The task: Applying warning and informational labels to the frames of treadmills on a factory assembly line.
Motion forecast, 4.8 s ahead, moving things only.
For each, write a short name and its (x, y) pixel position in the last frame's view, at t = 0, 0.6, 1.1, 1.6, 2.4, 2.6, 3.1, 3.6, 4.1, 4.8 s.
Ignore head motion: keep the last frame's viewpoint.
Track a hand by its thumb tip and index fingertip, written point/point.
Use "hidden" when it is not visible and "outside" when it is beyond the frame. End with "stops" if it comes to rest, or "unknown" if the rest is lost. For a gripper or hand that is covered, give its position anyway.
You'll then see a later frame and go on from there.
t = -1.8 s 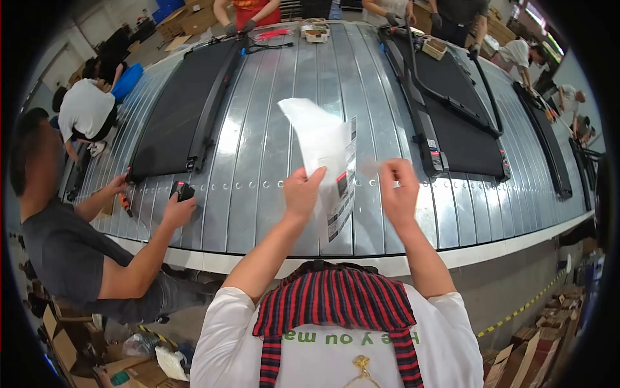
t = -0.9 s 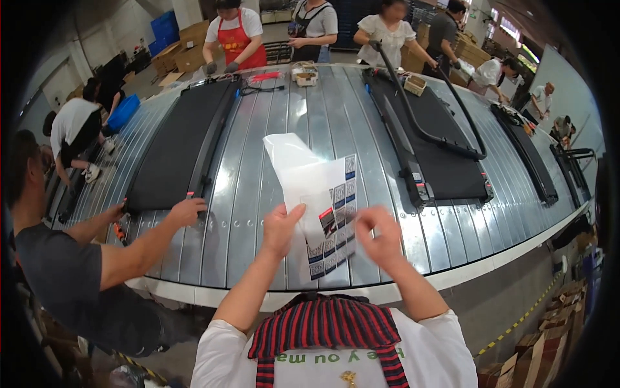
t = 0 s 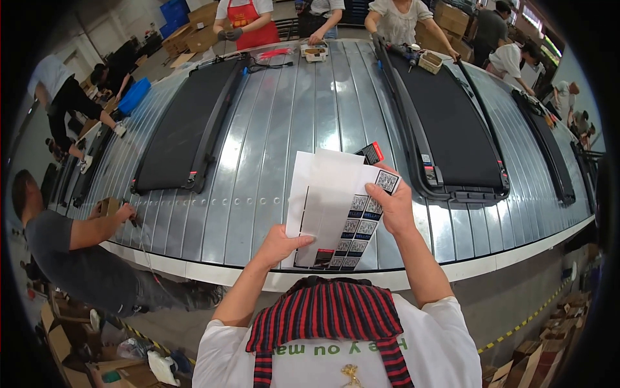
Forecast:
bunch of white label sheets: (334, 210) (334, 227) (301, 231) (309, 246) (334, 259) (336, 264) (342, 288) (344, 358) (374, 366) (432, 298)
red and black warning label: (371, 153) (351, 176) (307, 198) (341, 175) (347, 225) (347, 229) (349, 232) (325, 286) (341, 303) (393, 249)
left hand: (311, 239)/(311, 233) (303, 249)/(306, 243) (287, 242)/(290, 238) (281, 257)/(283, 250) (311, 278)/(311, 266) (314, 281)/(315, 270) (319, 305)/(321, 298) (332, 374)/(329, 369) (349, 383)/(351, 375) (405, 323)/(409, 312)
right hand: (370, 185)/(375, 165) (366, 219)/(363, 183) (323, 225)/(315, 198) (349, 196)/(349, 182) (356, 226)/(358, 229) (355, 224)/(358, 229) (351, 221)/(359, 228) (323, 275)/(334, 279) (345, 293)/(355, 296) (398, 239)/(401, 244)

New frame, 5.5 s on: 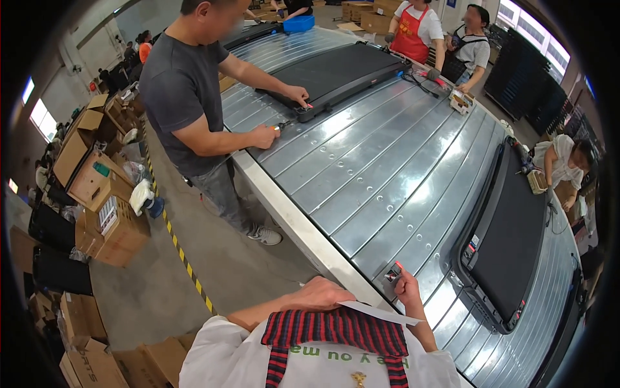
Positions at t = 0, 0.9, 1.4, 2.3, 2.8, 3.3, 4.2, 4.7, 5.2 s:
bunch of white label sheets: (378, 312) (363, 298) (351, 291) (328, 281) (332, 279) (382, 305) (390, 303) (394, 305) (393, 297)
red and black warning label: (393, 273) (382, 266) (387, 271) (383, 265) (385, 264) (395, 277) (397, 271) stops
left hand: (344, 303)/(352, 300) (333, 290)/(339, 286) (316, 278)/(325, 276) (295, 265)/(310, 265) (296, 262)/(312, 262) (349, 290)/(365, 290) (358, 292)/(373, 291) (360, 290)/(375, 291) (367, 286)/(371, 286)
right hand: (404, 269)/(403, 277) (394, 260)/(392, 267) (396, 269)/(393, 275) (388, 266)/(385, 269) (394, 263)/(388, 268) (406, 277)/(397, 281) (408, 270)/(399, 274) (412, 277)/(408, 277) (412, 276)/(407, 275)

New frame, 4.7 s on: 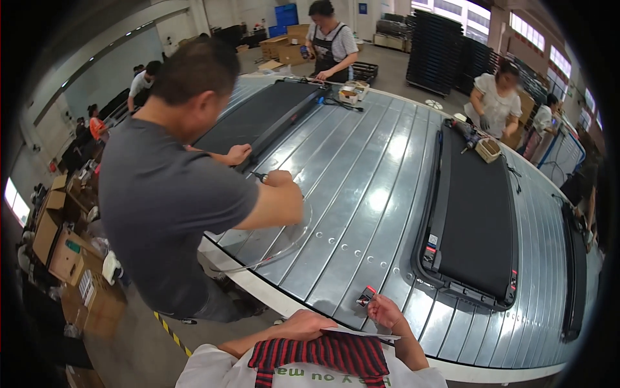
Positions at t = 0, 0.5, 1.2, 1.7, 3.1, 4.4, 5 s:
bunch of white label sheets: (358, 334) (353, 328) (347, 321) (346, 322) (319, 311) (251, 269) (203, 203)
red and black warning label: (366, 297) (366, 295) (357, 294) (359, 295) (347, 285) (294, 254) (246, 182)
left hand: (319, 329)/(334, 326) (322, 325)/(327, 323) (318, 321)/(315, 318) (313, 319)/(312, 318) (290, 309)/(288, 308) (227, 263)/(237, 262) (195, 198)/(196, 199)
right hand: (378, 298)/(374, 299) (378, 296)/(373, 297) (368, 295)/(364, 294) (372, 295)/(367, 295) (361, 285)/(356, 286) (300, 255)/(299, 256) (249, 181)/(250, 183)

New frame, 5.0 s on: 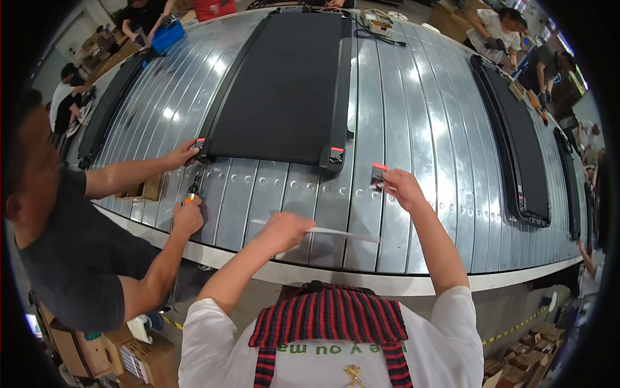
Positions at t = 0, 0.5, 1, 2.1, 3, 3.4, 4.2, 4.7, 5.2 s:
bunch of white label sheets: (325, 233) (322, 183) (327, 184) (322, 183) stops
red and black warning label: (378, 176) (342, 138) (338, 131) stops
left hand: (303, 231)/(304, 230) (307, 172)/(309, 172) (314, 167)/(314, 167) (313, 168)/(313, 167) (319, 166)/(321, 167) stops
right hand: (386, 175)/(385, 176) (349, 143)/(351, 146) (345, 140)/(346, 142) (346, 140)/(348, 144) (347, 143)/(350, 146) stops

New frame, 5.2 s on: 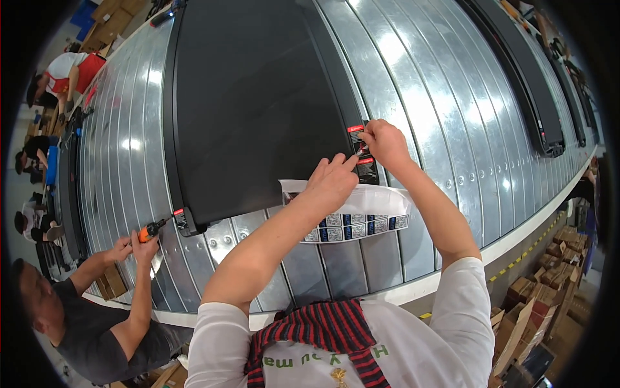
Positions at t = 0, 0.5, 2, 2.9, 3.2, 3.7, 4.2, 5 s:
bunch of white label sheets: (351, 212) (348, 211) (193, 294) (213, 345) (196, 362) (198, 381) (157, 320) (170, 307)
red and black warning label: (358, 141) (380, 124) stops
blue and white QR code label: hidden hidden hidden hidden hidden hidden (182, 300) (151, 320)
left hand: (344, 187)/(346, 185) (338, 188)/(337, 184) (154, 297)/(149, 267) (201, 372)/(200, 364) (193, 380)/(192, 378) (184, 385)/(181, 381) (152, 323)/(153, 312) (165, 303)/(158, 295)
right hand: (361, 135)/(371, 137) (355, 122)/(373, 129) (244, 293)/(243, 281) (206, 316)/(196, 292) (194, 340)/(183, 322) (195, 359)/(184, 341) (180, 307)/(184, 300) (151, 316)/(145, 313)

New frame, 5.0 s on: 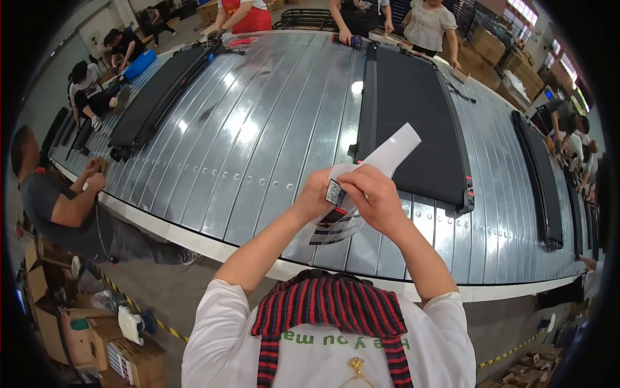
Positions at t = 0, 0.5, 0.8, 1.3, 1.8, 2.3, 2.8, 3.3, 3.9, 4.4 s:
bunch of white label sheets: (349, 199) (331, 201) (316, 219) (317, 186) (320, 183) (319, 182) (318, 181) (324, 178) (319, 178) (305, 192)
blue and white QR code label: (334, 192) (352, 185) (395, 152) (366, 158) (366, 160) (367, 160) (366, 160) (367, 160) (367, 163) (365, 156)
left hand: (348, 192)/(353, 180) (328, 183)/(331, 179) (318, 203)/(323, 202) (335, 185)/(339, 185) (343, 181)/(343, 180) (344, 180)/(345, 179) (344, 180)/(345, 180) (349, 177)/(350, 177) (350, 180)/(349, 181) (289, 186)/(294, 183)
right hand: (349, 186)/(347, 179) (363, 187)/(364, 185) (406, 153)/(405, 156) (371, 158)/(373, 162) (371, 161)/(373, 163) (372, 160)/(373, 163) (372, 160)/(373, 163) (372, 160)/(373, 163) (373, 162)/(375, 166) (360, 171)/(361, 162)

